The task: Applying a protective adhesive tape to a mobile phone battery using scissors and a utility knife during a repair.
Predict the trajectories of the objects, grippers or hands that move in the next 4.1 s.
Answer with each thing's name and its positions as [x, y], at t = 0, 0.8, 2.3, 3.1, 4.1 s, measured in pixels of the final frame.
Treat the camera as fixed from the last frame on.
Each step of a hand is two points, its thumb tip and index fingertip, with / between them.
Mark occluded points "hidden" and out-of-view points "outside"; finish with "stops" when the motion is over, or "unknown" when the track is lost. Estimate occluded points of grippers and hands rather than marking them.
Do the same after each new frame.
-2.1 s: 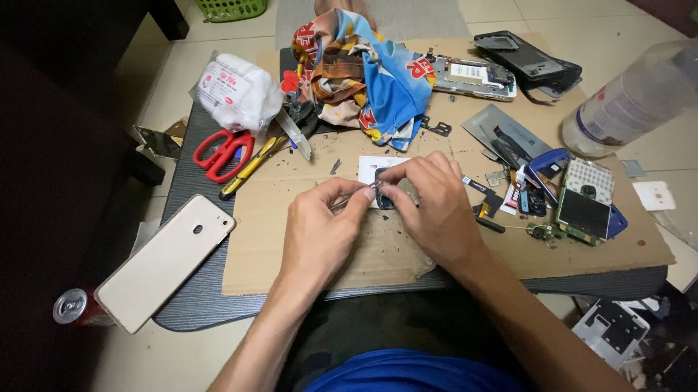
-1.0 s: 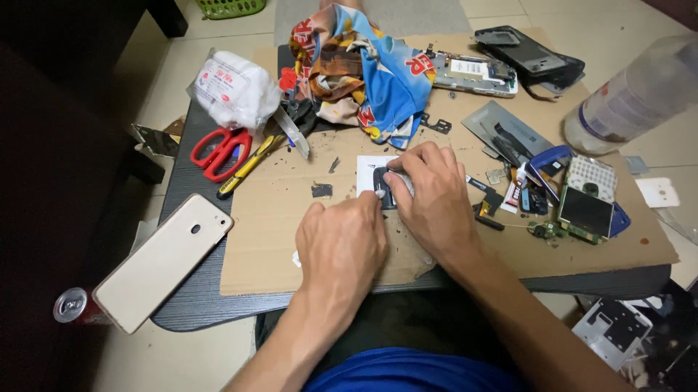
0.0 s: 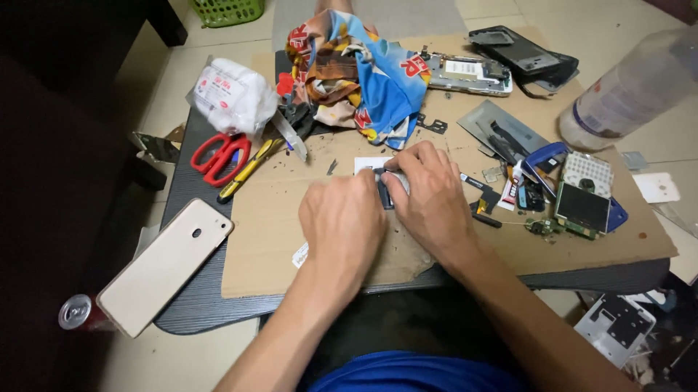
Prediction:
small cotton wad: [377, 177] [378, 177] [380, 179] [385, 200] [379, 186]

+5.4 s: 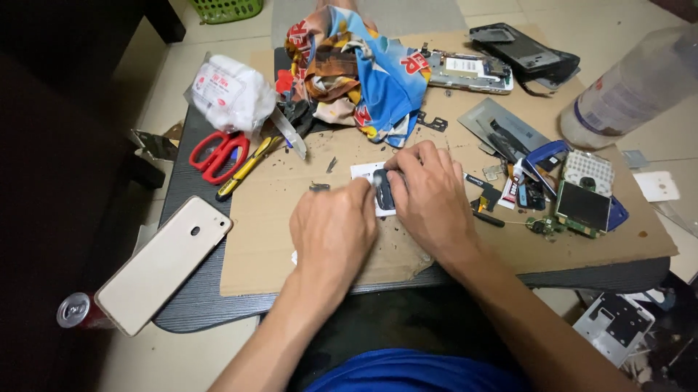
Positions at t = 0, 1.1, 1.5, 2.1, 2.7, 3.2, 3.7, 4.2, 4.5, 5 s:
yellow-handled knife: [288, 132] [288, 132] [288, 132] [288, 132] [281, 156] [275, 174] [265, 184] [266, 176] [268, 167] [269, 157]
small cotton wad: [376, 181] [377, 174] [362, 165] [360, 169] [360, 169] hidden hidden hidden hidden hidden
left hand: [368, 190]/[364, 200] [371, 183]/[367, 192] [355, 175]/[350, 177] [329, 163]/[320, 157] [319, 123]/[329, 114] [348, 153]/[355, 147] [369, 181]/[358, 182] [368, 173]/[357, 176] [371, 173]/[360, 173] [367, 165]/[358, 166]

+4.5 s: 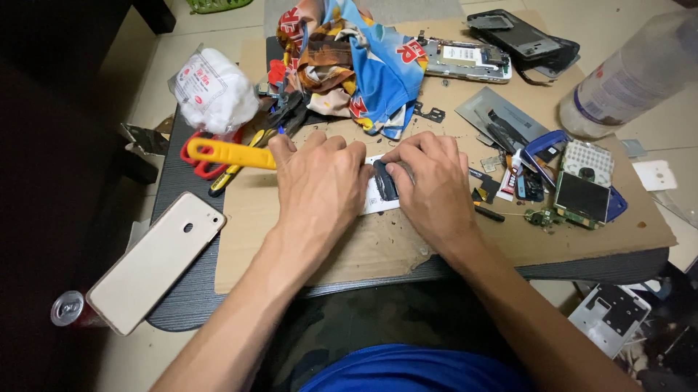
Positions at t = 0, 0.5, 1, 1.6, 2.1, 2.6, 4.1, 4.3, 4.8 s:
yellow-handled knife: [262, 159] [262, 148] [261, 148] [261, 147] [261, 143] [261, 145] [264, 138] [264, 141] [264, 151]

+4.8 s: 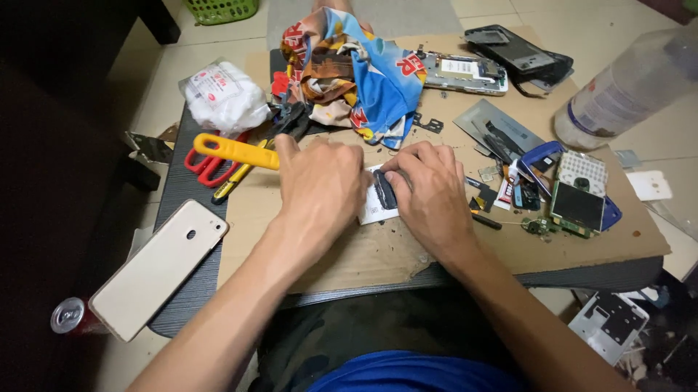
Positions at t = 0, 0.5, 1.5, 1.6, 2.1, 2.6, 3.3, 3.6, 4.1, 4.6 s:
yellow-handled knife: [266, 159] [266, 160] [264, 167] [263, 162] [264, 168] [268, 165] [263, 175] [265, 177] [268, 179] [276, 212]
left hand: [362, 174]/[353, 175] [360, 179]/[354, 179] [365, 180]/[357, 179] [364, 176]/[355, 176] [365, 180]/[355, 178] [364, 186]/[360, 186] [363, 182]/[355, 179] [365, 187]/[356, 183] [368, 182]/[359, 180] [359, 188]/[360, 175]
right hand: [389, 173]/[382, 172] [390, 173]/[383, 172] [388, 174]/[382, 173] [389, 174]/[382, 173] [389, 173]/[382, 173] [389, 174]/[382, 174] [386, 173]/[381, 173] [386, 172]/[382, 172] [391, 170]/[384, 171] [379, 193]/[382, 176]

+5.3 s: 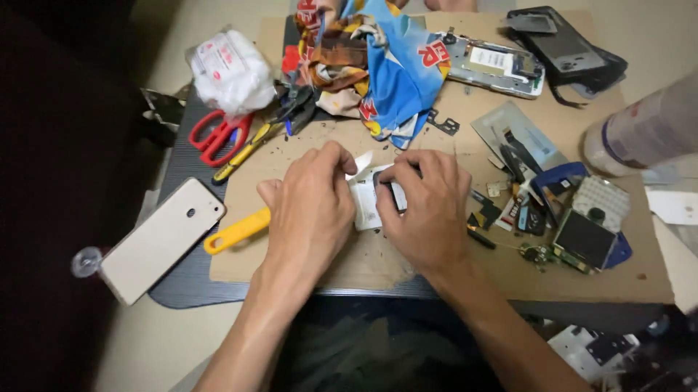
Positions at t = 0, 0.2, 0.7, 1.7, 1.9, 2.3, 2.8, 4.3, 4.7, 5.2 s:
yellow-handled knife: [256, 223] [253, 237] [334, 254] [317, 173] [246, 161] [250, 152] [304, 134] [310, 140] [308, 129] [309, 122]
left hand: [335, 174]/[352, 175] [333, 177]/[357, 181] [336, 190]/[357, 150] [358, 171]/[359, 149] [332, 153]/[344, 154] [335, 171]/[357, 163] [364, 178]/[372, 178] [369, 185]/[374, 178] [367, 182]/[370, 176] [373, 182]/[360, 194]
right hand: [378, 185]/[381, 182] [384, 194]/[377, 191] [391, 199]/[388, 198] [410, 170]/[402, 171] [405, 179]/[396, 177] [400, 175]/[395, 166] [399, 180]/[394, 161] stops

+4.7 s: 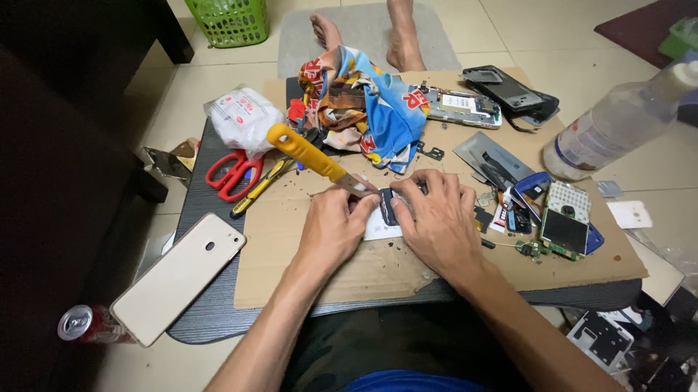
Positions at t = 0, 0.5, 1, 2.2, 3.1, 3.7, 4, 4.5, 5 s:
left hand: [374, 203]/[375, 199] [380, 202]/[368, 215] [378, 201]/[368, 212] [377, 207]/[373, 209] [373, 212]/[380, 207] [373, 220]/[380, 213] [375, 216]/[381, 211] [374, 212]/[378, 208] [375, 209]/[375, 206]

